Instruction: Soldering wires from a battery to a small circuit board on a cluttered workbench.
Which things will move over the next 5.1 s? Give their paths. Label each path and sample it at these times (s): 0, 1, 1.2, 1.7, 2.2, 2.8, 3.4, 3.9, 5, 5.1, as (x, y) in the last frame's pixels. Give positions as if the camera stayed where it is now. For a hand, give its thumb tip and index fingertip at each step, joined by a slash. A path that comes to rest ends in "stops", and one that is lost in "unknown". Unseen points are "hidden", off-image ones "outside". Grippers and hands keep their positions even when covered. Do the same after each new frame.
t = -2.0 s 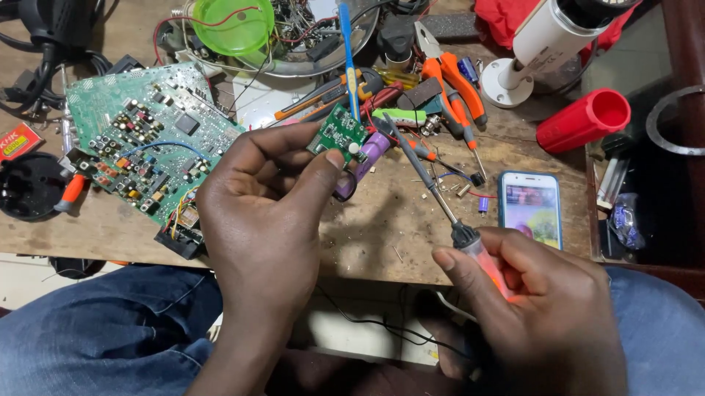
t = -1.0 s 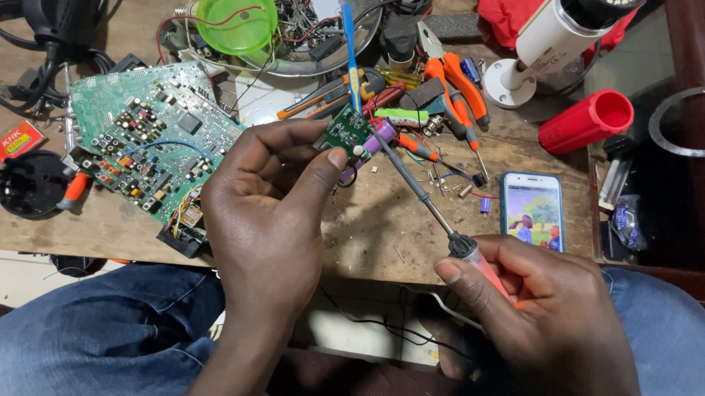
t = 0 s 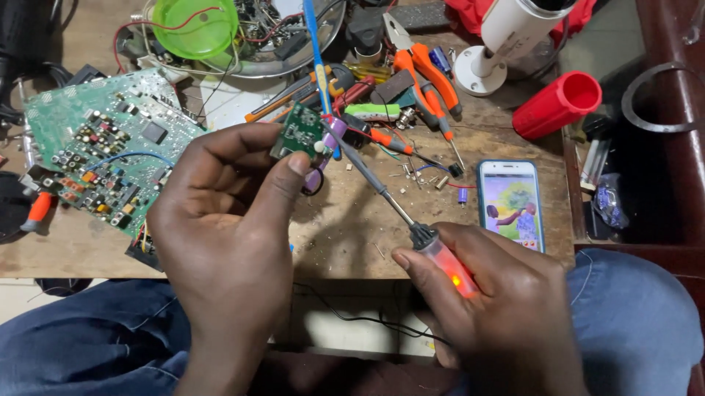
soldering iron with red handle: (423, 236) (434, 204) (449, 193) (492, 175) (488, 173) (471, 179) (466, 185) (476, 208) (452, 237) (452, 237)
small green circuit board: (302, 134) (344, 180) (358, 190) (426, 205) (409, 211) (390, 224) (364, 208) (350, 184) (328, 166) (328, 166)
purple cylindrical battery: (325, 152) (377, 181) (379, 178) (411, 149) (376, 148) (336, 174) (304, 172) (289, 148) (282, 151) (284, 154)
left hand: (302, 152)/(276, 133) (334, 187)/(332, 162) (350, 202)/(342, 180) (408, 225)/(411, 215) (384, 222)/(359, 205) (384, 223)/(376, 190) (360, 207)/(350, 173) (333, 192)/(329, 157) (332, 186)/(313, 153) (336, 186)/(320, 166)
right hand: (404, 259)/(429, 252) (407, 230)/(436, 249) (423, 221)/(419, 223) (451, 200)/(459, 205) (438, 214)/(449, 197) (422, 224)/(435, 207) (424, 220)/(432, 207) (474, 237)/(462, 248) (453, 266)/(453, 260) (453, 268)/(451, 254)

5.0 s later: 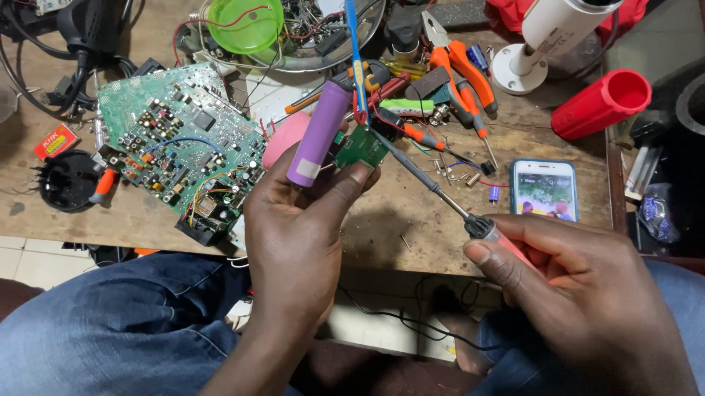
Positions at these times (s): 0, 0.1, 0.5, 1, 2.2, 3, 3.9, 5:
soldering iron with red handle: (479, 228) (479, 227) (478, 227) (474, 226) (460, 227) (482, 195) (390, 212) (475, 185)
small green circuit board: (361, 150) (362, 150) (361, 149) (363, 146) (346, 143) (339, 135) (162, 97) (399, 236)
purple cylindrical battery: (319, 133) (322, 136) (326, 135) (335, 140) (295, 129) (289, 130) (29, 111) (342, 217)
left hand: (364, 168)/(348, 136) (367, 168)/(354, 149) (365, 167)/(351, 147) (362, 166)/(335, 129) (347, 157)/(327, 122) (342, 155)/(316, 112) (176, 124)/(140, 87) (397, 250)/(384, 217)
right hand: (478, 255)/(478, 251) (478, 257)/(477, 245) (475, 254)/(474, 238) (467, 254)/(482, 230) (452, 251)/(471, 222) (450, 233)/(471, 215) (412, 246)/(415, 226) (423, 214)/(448, 217)

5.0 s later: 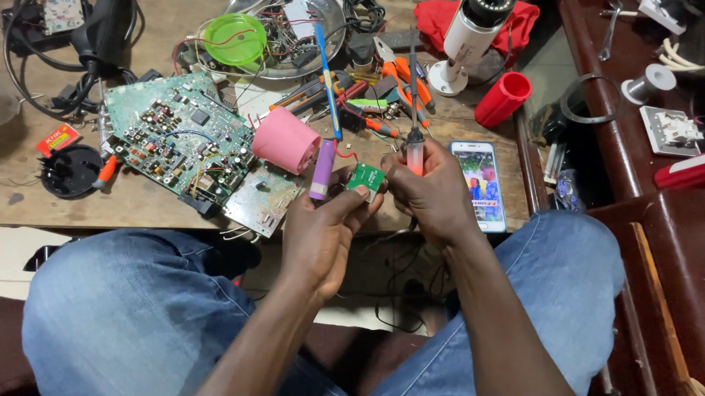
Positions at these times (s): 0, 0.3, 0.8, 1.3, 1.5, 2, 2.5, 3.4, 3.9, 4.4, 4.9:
soldering iron with red handle: (415, 139) (416, 137) (420, 138) (413, 141) (409, 140) (425, 135) (417, 146) (404, 161) (413, 153) (429, 135) (428, 133)
small green circuit board: (366, 180) (366, 177) (359, 171) (354, 168) (350, 165) (349, 164) (361, 170) (362, 174) (362, 177) (366, 179) (362, 169)
purple cylindrical battery: (323, 168) (320, 168) (312, 165) (307, 165) (304, 162) (305, 158) (330, 160) (336, 162) (331, 166) (332, 154) (337, 142)
left hand: (365, 188)/(354, 170) (363, 185)/(354, 165) (358, 180)/(344, 161) (352, 176)/(338, 159) (350, 172)/(338, 156) (348, 172)/(333, 154) (361, 173)/(355, 164) (355, 172)/(357, 158) (353, 162)/(357, 158) (354, 168)/(343, 153) (364, 173)/(341, 141)
right hand: (381, 163)/(399, 164) (381, 167)/(394, 158) (381, 155)/(398, 151) (375, 163)/(387, 154) (367, 161)/(378, 161) (379, 155)/(402, 152) (377, 154)/(396, 158) (373, 161)/(383, 153) (371, 160)/(394, 161) (379, 161)/(404, 152) (385, 157)/(406, 159)

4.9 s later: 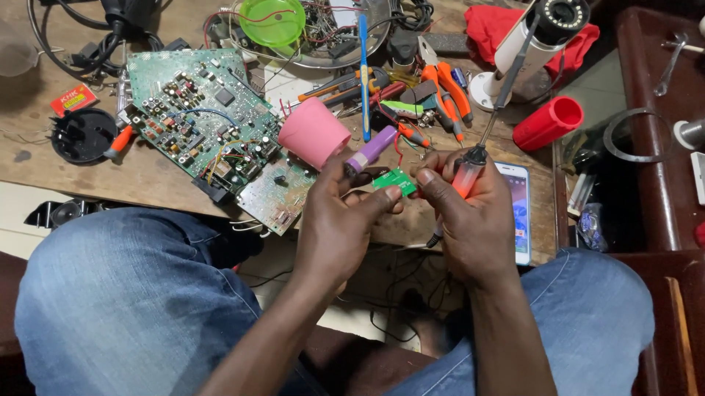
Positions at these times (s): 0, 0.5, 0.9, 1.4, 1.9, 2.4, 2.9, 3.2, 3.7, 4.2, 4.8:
soldering iron with red handle: (475, 157) (473, 159) (488, 162) (478, 164) (478, 166) (479, 161) (458, 166) (455, 170) (457, 173) (460, 178) (462, 182)
small green circuit board: (394, 184) (394, 180) (408, 187) (405, 168) (409, 180) (394, 184) (388, 188) (389, 191) (391, 194) (392, 195) (398, 191)
purple cylindrical battery: (371, 150) (377, 146) (388, 174) (400, 204) (410, 204) (406, 216) (404, 208) (405, 208) (412, 210) (412, 210) (408, 177)
left hand: (396, 189)/(374, 148) (402, 183)/(363, 125) (392, 183)/(397, 175) (382, 174)/(386, 166) (391, 180)/(391, 176) (381, 188)/(394, 165) (374, 194)/(388, 179) (379, 187)/(389, 179) (383, 189)/(391, 181) (381, 192)/(386, 184) (387, 187)/(395, 179)
right hand: (422, 175)/(446, 181) (420, 175)/(438, 177) (432, 173)/(456, 181) (426, 172)/(444, 180) (431, 175)/(450, 181) (433, 178)/(443, 168) (420, 181)/(421, 180) (411, 189)/(411, 184) (409, 192)/(415, 189) (412, 201)/(418, 191) (410, 205)/(417, 184)

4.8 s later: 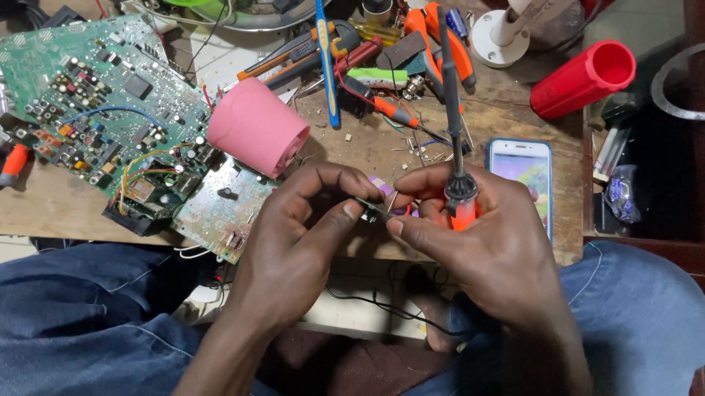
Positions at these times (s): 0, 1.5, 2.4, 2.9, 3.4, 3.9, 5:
soldering iron with red handle: (460, 188) (463, 202) (459, 211) (446, 215) (447, 205) (469, 190) (472, 227)
small green circuit board: (372, 208) (382, 211) (368, 202) (362, 199) (363, 196) (335, 179) (321, 164)
purple cylindrical battery: (383, 189) (409, 196) (402, 192) (393, 191) (384, 190) (373, 172) (356, 160)
short thin piece of metal wire: (392, 202) (397, 199) (392, 192) (388, 189) (384, 186) hidden hidden
left hand: (355, 205)/(365, 194) (379, 222)/(363, 207) (375, 212)/(350, 205) (372, 205)/(346, 202) (369, 200)/(344, 197) (330, 177)/(310, 178) (316, 163)/(300, 164)
right hand: (390, 225)/(400, 192) (405, 220)/(401, 188) (402, 210)/(392, 170) (398, 206)/(388, 198) (391, 203)/(385, 171) (421, 227)/(429, 181) (481, 258)/(477, 232)

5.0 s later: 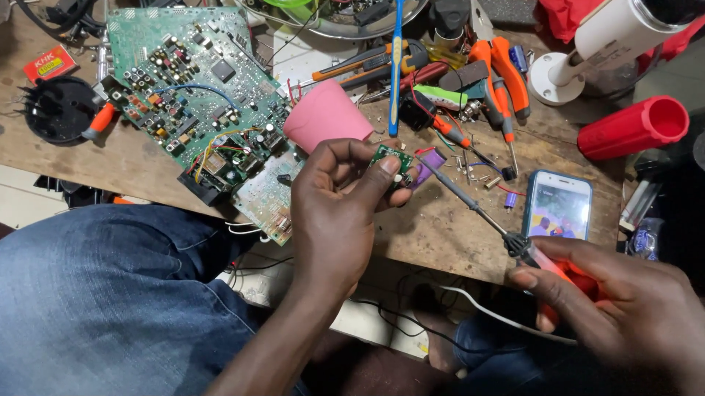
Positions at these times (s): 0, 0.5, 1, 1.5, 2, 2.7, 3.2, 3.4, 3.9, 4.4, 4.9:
soldering iron with red handle: (518, 245) (511, 247) (507, 250) (506, 249) (506, 252) (503, 255) (491, 259) stops
purple cylindrical battery: (427, 165) (426, 163) (424, 161) (422, 160) (422, 159) (418, 155) stops
right hand: (525, 276)/(521, 252) (521, 275)/(510, 255) (518, 275)/(509, 267) (515, 274)/(507, 270) (516, 276)/(506, 297) (508, 282)/(510, 266) (493, 294)/(507, 277) (495, 292)/(511, 273) (494, 294)/(508, 271) (495, 292)/(507, 281) (500, 292)/(507, 287)

